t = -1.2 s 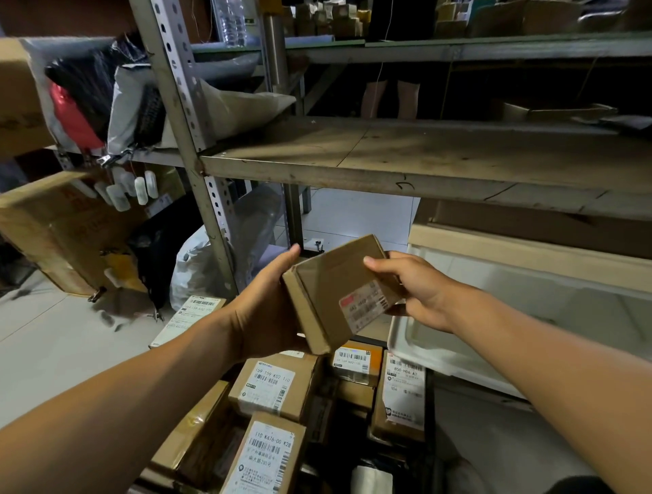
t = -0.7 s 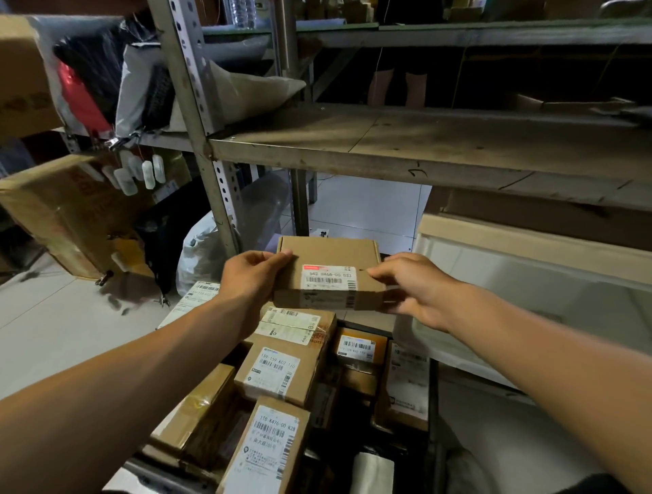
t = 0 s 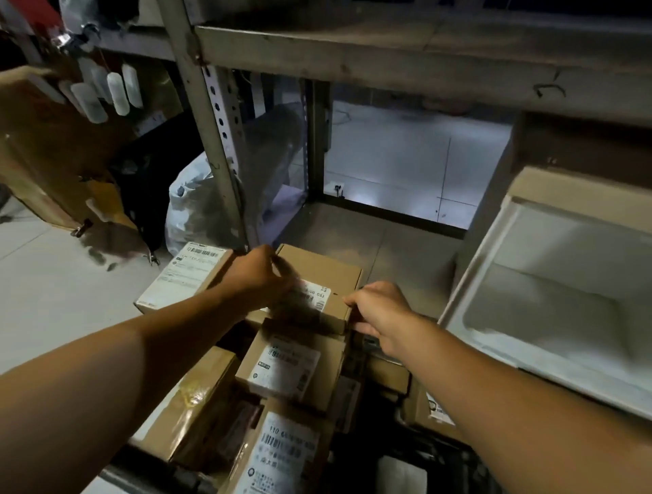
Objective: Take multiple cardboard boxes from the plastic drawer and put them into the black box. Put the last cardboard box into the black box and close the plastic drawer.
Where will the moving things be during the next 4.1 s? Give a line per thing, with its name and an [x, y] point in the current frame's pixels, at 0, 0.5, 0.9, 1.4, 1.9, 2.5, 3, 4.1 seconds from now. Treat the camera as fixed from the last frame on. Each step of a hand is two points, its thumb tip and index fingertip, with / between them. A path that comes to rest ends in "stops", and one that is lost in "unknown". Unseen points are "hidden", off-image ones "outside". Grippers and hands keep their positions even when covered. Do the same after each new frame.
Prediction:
left hand: [295, 279]/[288, 274] [338, 300]/[326, 244] [547, 335]/[553, 229] outside outside outside outside [516, 415]/[545, 363]
right hand: [345, 300]/[348, 294] [367, 305]/[377, 271] [637, 369]/[645, 266] outside outside outside outside [600, 454]/[625, 398]

